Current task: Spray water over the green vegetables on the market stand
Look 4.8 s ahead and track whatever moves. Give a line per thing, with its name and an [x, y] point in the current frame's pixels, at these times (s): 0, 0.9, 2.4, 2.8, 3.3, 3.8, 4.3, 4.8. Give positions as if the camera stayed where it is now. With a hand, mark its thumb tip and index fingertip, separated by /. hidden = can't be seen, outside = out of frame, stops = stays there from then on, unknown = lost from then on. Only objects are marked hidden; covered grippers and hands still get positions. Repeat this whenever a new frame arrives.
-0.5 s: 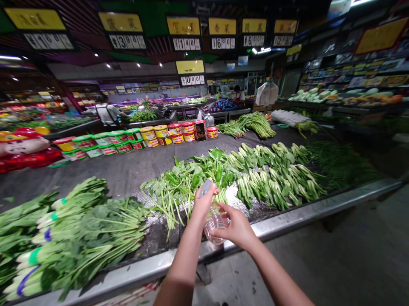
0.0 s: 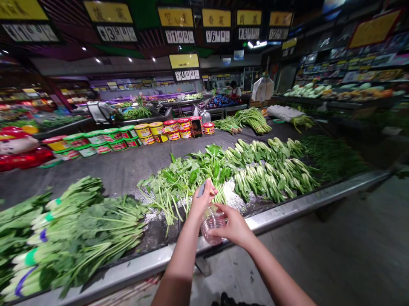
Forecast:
clear pink spray bottle with grey nozzle: [211, 218] [219, 235] [251, 216] [243, 200] [236, 192] [243, 182] [257, 177] [269, 175]
left hand: [211, 180]/[216, 188] [224, 195]/[229, 201] [240, 178]/[245, 189] [237, 164]/[240, 175] [234, 161]/[236, 170] [243, 153]/[244, 161] [256, 148]/[257, 159] [270, 144]/[268, 156]
right hand: [209, 235]/[214, 205] [219, 247]/[220, 224] [255, 230]/[247, 202] [245, 212]/[239, 189] [236, 202]/[234, 184] [241, 191]/[242, 174] [257, 183]/[256, 170] [268, 181]/[266, 167]

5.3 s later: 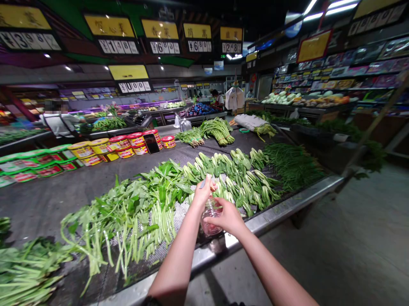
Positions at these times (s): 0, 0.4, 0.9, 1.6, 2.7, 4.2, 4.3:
clear pink spray bottle with grey nozzle: [210, 212] [215, 210] [210, 219] [202, 234] [200, 245] [248, 227] [251, 224]
left hand: [211, 174]/[216, 185] [218, 173]/[220, 185] [214, 181]/[220, 192] [203, 193]/[210, 205] [212, 203]/[216, 216] [247, 189]/[250, 201] [247, 188]/[251, 199]
right hand: [205, 221]/[214, 199] [210, 219]/[218, 198] [207, 226]/[212, 207] [198, 240]/[205, 222] [199, 249]/[209, 241] [247, 226]/[246, 220] [249, 224]/[247, 217]

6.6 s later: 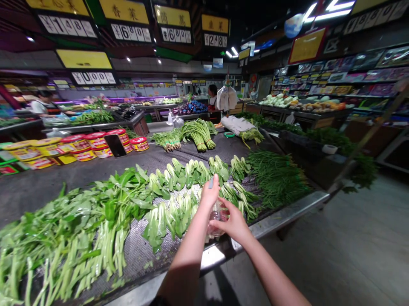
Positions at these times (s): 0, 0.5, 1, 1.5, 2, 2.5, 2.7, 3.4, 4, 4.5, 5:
clear pink spray bottle with grey nozzle: [216, 214] [233, 204] [237, 209] [240, 222] [241, 230] [246, 252] [244, 252] [218, 272] [218, 277] [215, 283] [212, 274]
right hand: [212, 223]/[218, 198] [230, 211]/[235, 190] [234, 216]/[238, 197] [238, 226]/[238, 205] [241, 232]/[237, 214] [248, 258]/[242, 244] [246, 259]/[241, 246] [219, 280]/[218, 262] [218, 287]/[219, 268] [214, 293]/[215, 272] [212, 284]/[211, 258]

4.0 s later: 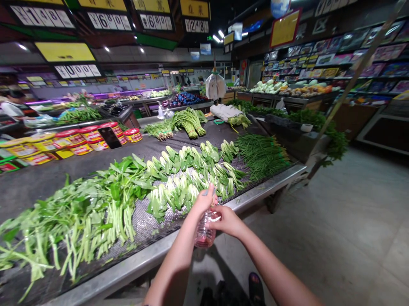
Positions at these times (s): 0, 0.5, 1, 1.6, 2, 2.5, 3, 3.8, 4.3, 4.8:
clear pink spray bottle with grey nozzle: [206, 223] [204, 226] [202, 222] [202, 202] [200, 202] [193, 202] [184, 212] [177, 222] [168, 234] [153, 246]
right hand: [206, 228]/[207, 218] [203, 232]/[204, 221] [201, 227]/[201, 213] [199, 217]/[206, 189] [197, 217]/[203, 190] [189, 218]/[196, 189] [182, 229]/[187, 198] [174, 243]/[180, 210] [166, 254]/[172, 219] [149, 269]/[157, 229]

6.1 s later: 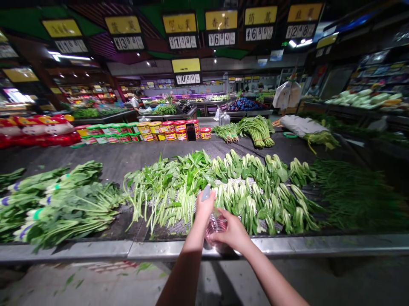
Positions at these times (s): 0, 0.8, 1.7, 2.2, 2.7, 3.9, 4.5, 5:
clear pink spray bottle with grey nozzle: [214, 222] [209, 218] [197, 238] [191, 248] [186, 254] [167, 256] [165, 255] [172, 240]
left hand: [215, 191]/[213, 194] [211, 188]/[211, 191] [214, 207]/[212, 211] [216, 218]/[215, 223] [213, 225]/[211, 229] [185, 213]/[190, 224] [180, 210]/[185, 222] [171, 200]/[183, 202]
right hand: [210, 239]/[218, 209] [205, 234]/[213, 206] [191, 252]/[202, 226] [187, 258]/[197, 248] [183, 262]/[193, 258] [166, 261]/[176, 253] [162, 261]/[173, 250] [163, 257]/[180, 221]

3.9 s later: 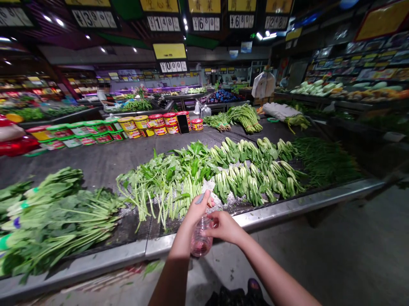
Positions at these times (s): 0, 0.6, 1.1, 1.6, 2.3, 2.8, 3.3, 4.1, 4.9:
clear pink spray bottle with grey nozzle: [202, 231] [198, 232] [202, 218] [199, 220] [191, 220] [183, 221] [171, 228] [164, 235] [170, 234]
left hand: [210, 191]/[214, 201] [204, 190]/[208, 202] [195, 182]/[201, 185] unknown
right hand: [202, 236]/[207, 229] [197, 238]/[203, 228] [199, 233]/[203, 202] [196, 233]/[201, 203] [185, 233]/[192, 203] [181, 237]/[187, 205] [168, 245]/[177, 211] [163, 253]/[172, 216] [166, 254]/[177, 217]

